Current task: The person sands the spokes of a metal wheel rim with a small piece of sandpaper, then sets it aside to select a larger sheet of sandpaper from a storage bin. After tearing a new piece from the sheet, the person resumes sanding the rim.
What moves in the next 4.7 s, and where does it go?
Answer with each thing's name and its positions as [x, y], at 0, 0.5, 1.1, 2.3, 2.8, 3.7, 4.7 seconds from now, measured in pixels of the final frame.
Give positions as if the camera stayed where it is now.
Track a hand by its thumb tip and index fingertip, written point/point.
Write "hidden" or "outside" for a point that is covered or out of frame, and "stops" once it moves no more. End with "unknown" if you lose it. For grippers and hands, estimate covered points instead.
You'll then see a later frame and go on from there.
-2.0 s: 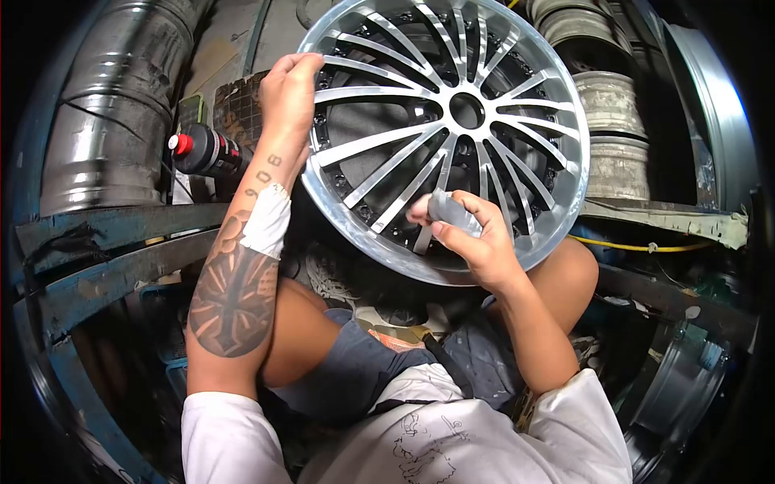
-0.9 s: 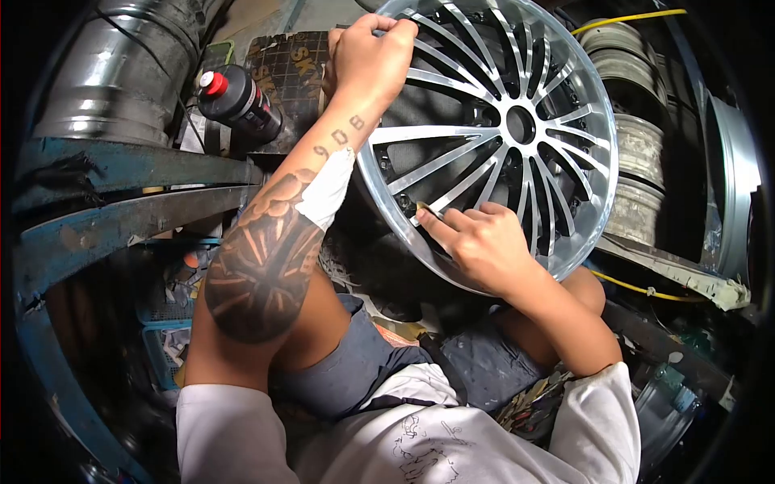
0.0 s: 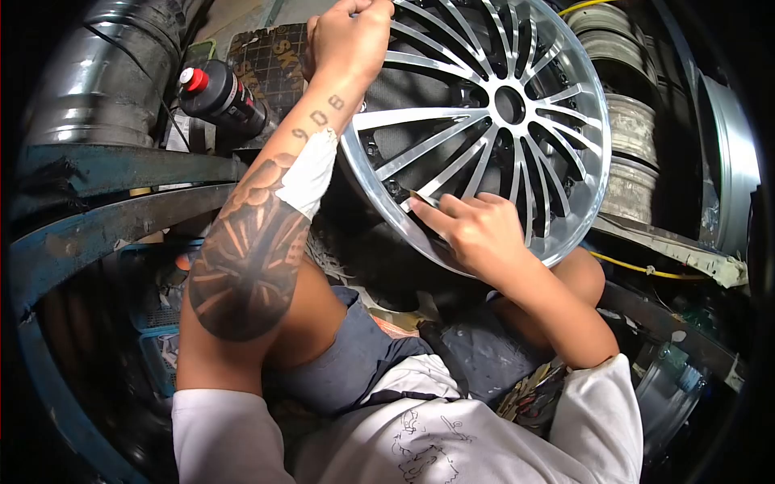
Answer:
grey sandpaper with yellow backing: hidden hidden hidden hidden hidden [581, 382] [552, 348]
left hand: [382, 4]/[382, 11] [381, 5]/[387, 14] [415, 1]/outside [193, 316]/[186, 316] [209, 255]/[203, 256] [573, 389]/[595, 357] [567, 341]/[565, 335]
right hand: [443, 231]/[419, 208] [451, 228]/[424, 199] [500, 248]/[482, 223] [430, 364]/[433, 350] [425, 361]/[422, 348] [576, 395]/[584, 377] [559, 354]/[538, 331]

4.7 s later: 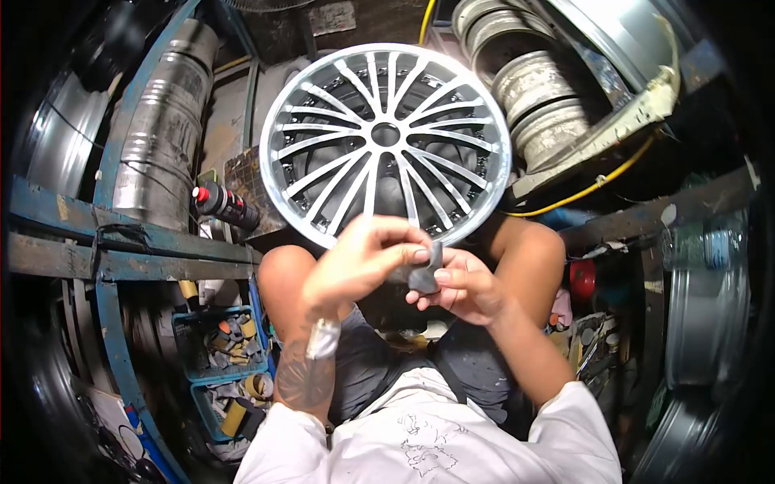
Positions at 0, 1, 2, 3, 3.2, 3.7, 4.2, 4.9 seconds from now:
grey sandpaper with yellow backing: [426, 271] [339, 219] [346, 217] [339, 207] [333, 203] [344, 200] [346, 204] [340, 225]
left hand: [425, 256]/[431, 255] [262, 103]/[272, 98] stops
right hand: [439, 275]/[411, 264] [357, 228]/[335, 219] [362, 232]/[343, 217] [353, 216]/[341, 207] [348, 214]/[332, 205] [341, 204]/[344, 204] [346, 219]/[345, 208] [362, 236]/[335, 226]

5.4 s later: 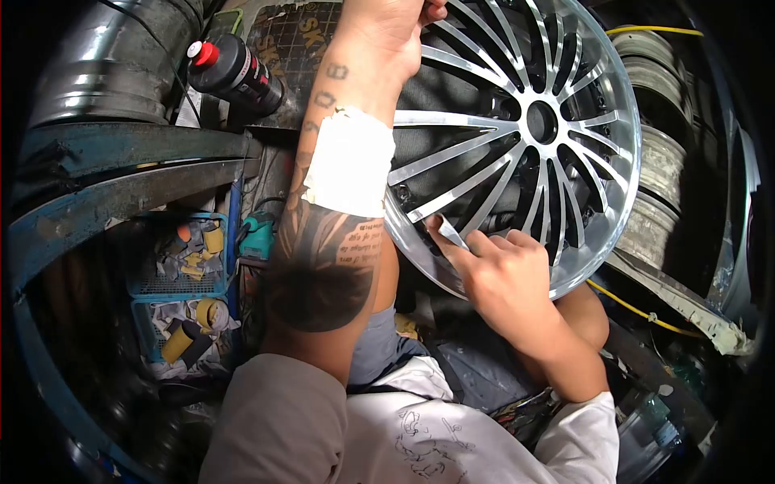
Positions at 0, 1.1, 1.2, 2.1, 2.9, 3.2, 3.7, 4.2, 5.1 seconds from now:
grey sandpaper with yellow backing: [446, 229] [440, 222] [434, 218] [443, 216] [443, 220] [451, 228] [525, 232] [543, 294] [444, 216]
left hand: outside [410, 22]/outside [421, 66]/[359, 23] [386, 63]/[377, 46] [383, 64]/[370, 41] [381, 61]/[369, 40] [467, 141]/[506, 131] [514, 300]/[509, 284] [358, 113]/[373, 98]
right hand: [466, 264]/[435, 222] [453, 256]/[448, 249] [456, 258]/[441, 237] [463, 252]/[437, 222] [459, 257]/[437, 224] [462, 255]/[436, 224] [496, 261]/[505, 216] [541, 308]/[539, 277] [463, 241]/[445, 217]

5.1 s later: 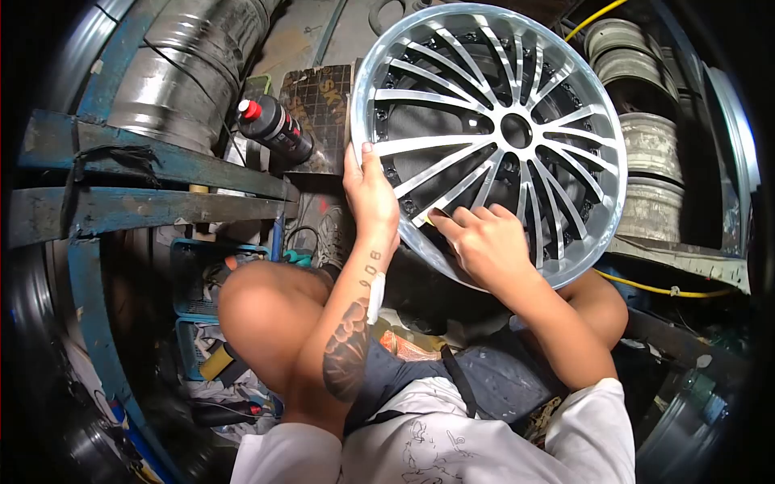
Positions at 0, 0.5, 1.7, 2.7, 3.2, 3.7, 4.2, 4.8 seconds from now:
left hand: [362, 144]/[374, 134] [365, 142]/[372, 135] [366, 141]/[370, 133] [368, 143]/[378, 134] [367, 138]/[376, 131] [374, 143]/[373, 131] [381, 150]/[374, 130] [385, 155]/[375, 135]
right hand: [457, 234]/[438, 214] [455, 237]/[429, 208] [453, 241]/[431, 220] [445, 238]/[420, 218] [462, 248]/[435, 226] [457, 244]/[436, 226] [463, 240]/[443, 219] [453, 241]/[429, 218]

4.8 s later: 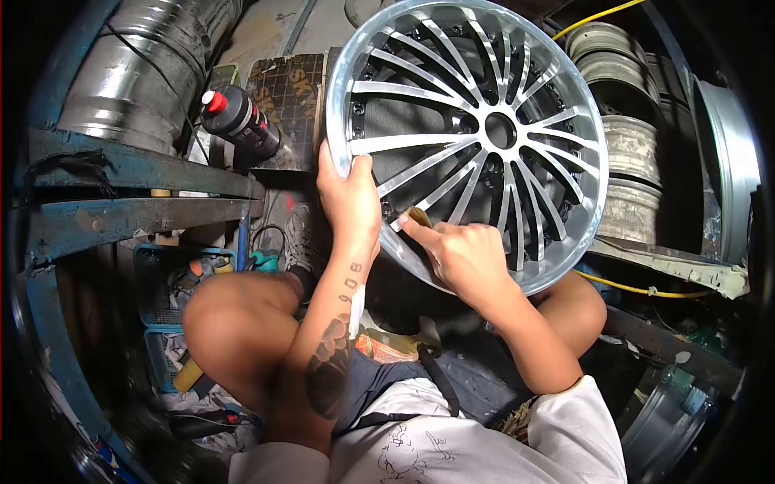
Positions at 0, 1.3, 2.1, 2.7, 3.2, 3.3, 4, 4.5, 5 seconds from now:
grey sandpaper with yellow backing: [417, 218] [408, 286] [398, 376] [419, 360] [549, 262] [589, 262] [458, 274] [454, 293] [475, 290]
left hand: [364, 154]/[352, 131] [499, 259]/[519, 279] [450, 233]/[462, 313] [485, 244]/[505, 298] [417, 237]/[441, 287] [399, 240]/[402, 304] [504, 312]/[470, 369] [504, 296]/[480, 349] [524, 375]/[512, 306]
right hand: [435, 247]/[409, 222] [435, 322]/[396, 301] [400, 403]/[373, 401] [433, 380]/[423, 377] [529, 310]/[531, 249] [602, 283]/[591, 272] [471, 283]/[449, 276] [514, 294]/[455, 300] [534, 280]/[486, 301]

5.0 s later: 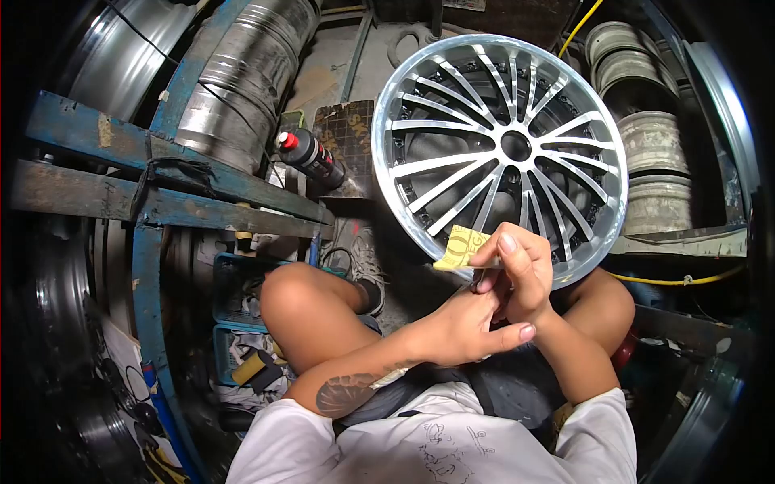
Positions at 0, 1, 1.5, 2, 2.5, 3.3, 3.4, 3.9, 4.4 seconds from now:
grey sandpaper with yellow backing: [463, 249] [474, 245] [493, 193] [467, 229] [460, 220] [436, 225] [432, 225] [435, 223] [446, 226]
left hand: [524, 337]/[521, 285] [536, 350]/[568, 284] [348, 298]/[371, 324] [454, 219]/[453, 216] [374, 159]/[368, 142] [383, 158]/[369, 144] stops
right hand: [504, 235]/[479, 263] [531, 216]/[490, 256] [506, 196]/[485, 195] [475, 231]/[460, 226] [465, 236]/[463, 222] [455, 237]/[437, 222] [453, 240]/[436, 224] [452, 241]/[439, 225] [461, 248]/[462, 243]

